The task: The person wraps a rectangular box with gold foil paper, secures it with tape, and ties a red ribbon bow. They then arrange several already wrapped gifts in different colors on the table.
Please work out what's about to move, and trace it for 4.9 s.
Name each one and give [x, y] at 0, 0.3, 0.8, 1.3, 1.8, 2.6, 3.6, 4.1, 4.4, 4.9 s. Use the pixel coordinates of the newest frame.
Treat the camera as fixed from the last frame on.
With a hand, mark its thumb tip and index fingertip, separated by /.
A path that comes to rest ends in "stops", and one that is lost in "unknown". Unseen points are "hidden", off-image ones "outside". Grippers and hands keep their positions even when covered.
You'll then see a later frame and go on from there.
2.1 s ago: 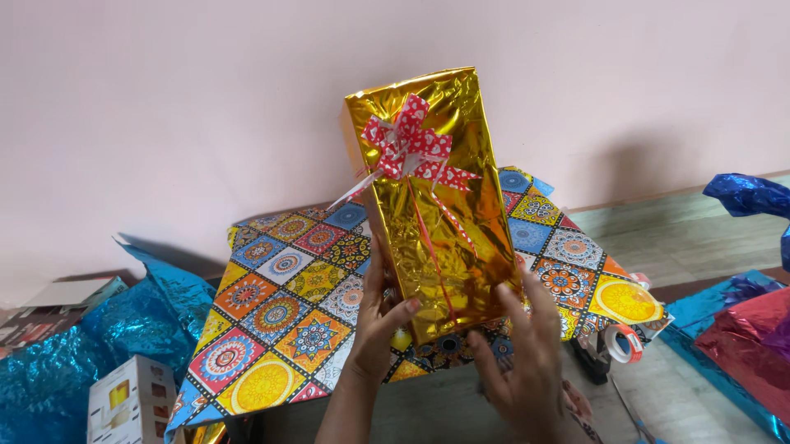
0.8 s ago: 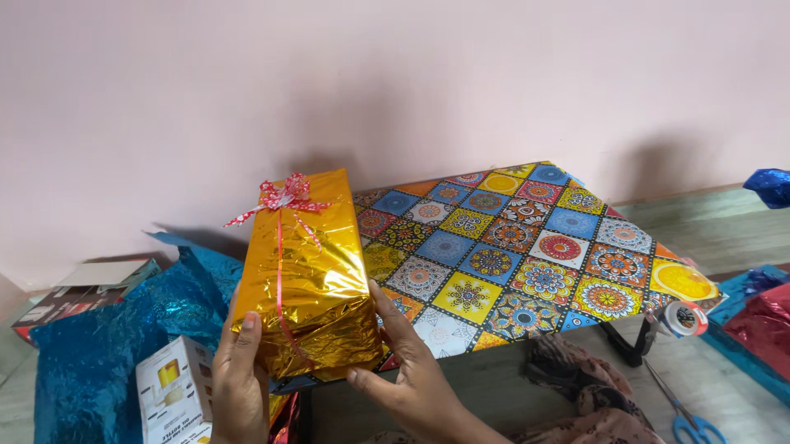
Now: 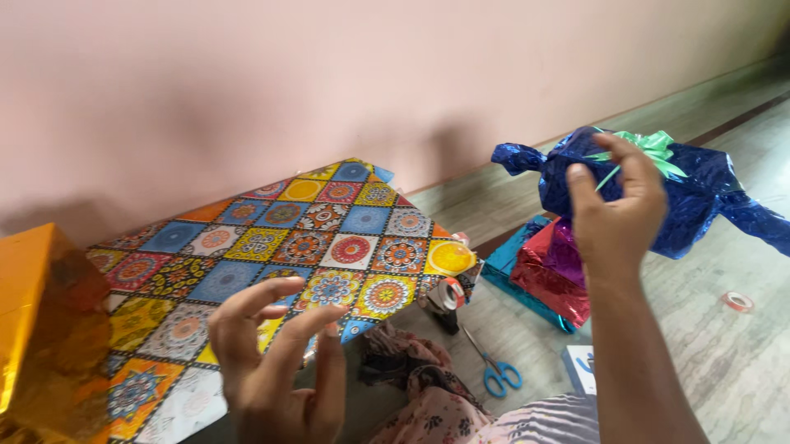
dark blue candy-shaped gift with green bow: [654, 195] [654, 195] [663, 167] [648, 170] [628, 177] [537, 168] [175, 328] [167, 318] stops
magenta foil gift with red bow: [565, 250] [565, 250] [565, 250] [565, 250] [565, 250] [565, 250] [565, 250] [565, 250] [565, 250] [611, 211]
left hand: [325, 328]/[331, 311] [480, 302]/[487, 278] [601, 246]/[584, 226] [651, 219]/[576, 189] [648, 223]/[573, 193] [532, 244]/[502, 198] [163, 422]/[102, 402] [379, 361]/[391, 345] [516, 284]/[532, 252] [566, 220]/[545, 206]
right hand: [578, 172]/[595, 144] [668, 207]/[717, 184] [670, 200]/[730, 187] [698, 213]/[727, 198] [663, 214]/[702, 206] [577, 241]/[601, 206] [194, 419]/[231, 344] [507, 218]/[517, 209] [614, 215]/[629, 210] [632, 228]/[639, 230]

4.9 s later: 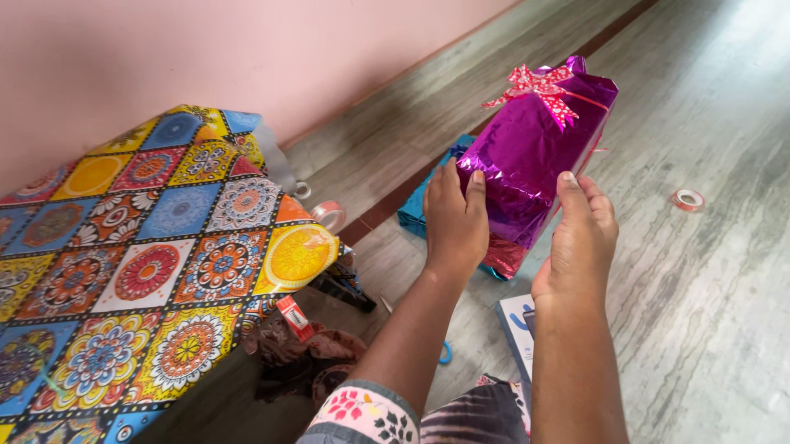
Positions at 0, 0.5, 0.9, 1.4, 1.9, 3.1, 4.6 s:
magenta foil gift with red bow: [538, 154] [524, 140] [411, 79] [249, 144] outside outside outside
red foil gift box with red bow: [506, 253] [506, 253] [506, 253] [506, 253] [506, 253] [506, 253] [468, 295]
left hand: [480, 174]/[454, 154] [502, 186]/[464, 161] [425, 222]/[375, 169] [308, 277]/[262, 222] [83, 434]/outside outside [467, 368]/[332, 297]
right hand: [566, 178]/[577, 175] [550, 177]/[564, 156] [512, 153]/[528, 107] [400, 188]/[413, 126] [170, 342]/[199, 233] outside/[31, 415] [546, 212]/[560, 188]

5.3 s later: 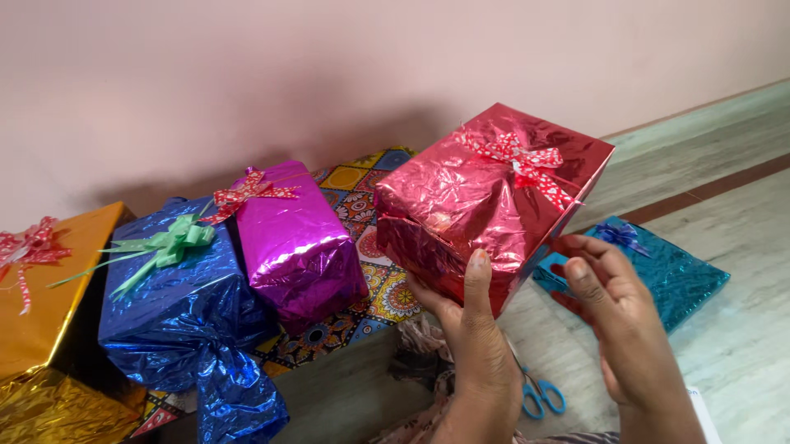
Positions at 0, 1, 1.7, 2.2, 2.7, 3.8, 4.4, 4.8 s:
red foil gift box with red bow: [494, 203] [430, 211] [440, 189] [383, 171] [354, 193] hidden hidden hidden
flat teal foil gift with blue bow: [654, 271] [654, 271] [654, 271] [654, 271] [654, 271] [629, 249] [627, 244] [638, 216]
left hand: [482, 262]/[412, 253] [418, 289]/[371, 255] [463, 275]/[383, 238] [459, 272]/[385, 238] [441, 287]/[364, 256] [466, 295]/[461, 264] stops
right hand: [571, 265]/[568, 242] [480, 301]/[516, 220] [510, 281]/[537, 207] [529, 270]/[551, 201] [473, 238]/[490, 188] [626, 288]/[666, 308] [620, 275]/[643, 298] [678, 241]/[681, 247]

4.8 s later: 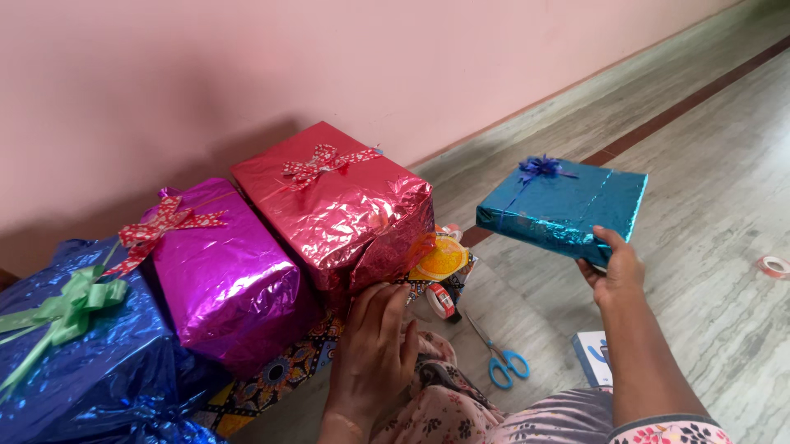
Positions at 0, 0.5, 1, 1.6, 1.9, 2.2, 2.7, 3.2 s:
flat teal foil gift with blue bow: [563, 210] [603, 104] [101, 216] [99, 298] [176, 295] [211, 291] [212, 271] [221, 254]
left hand: [413, 327]/[405, 287] [411, 352]/[405, 297] [71, 396]/[51, 338] [52, 410]/[14, 362] [99, 412]/[9, 362] [133, 415]/[30, 359] [174, 396]/[89, 319] [192, 418]/[108, 311]
right hand: [599, 229]/[603, 233] [678, 184]/[668, 169] [402, 235]/[392, 234] [283, 281]/[301, 277] [336, 268]/[369, 245] [345, 282]/[387, 244] [227, 359]/[265, 259] [253, 334]/[266, 254]

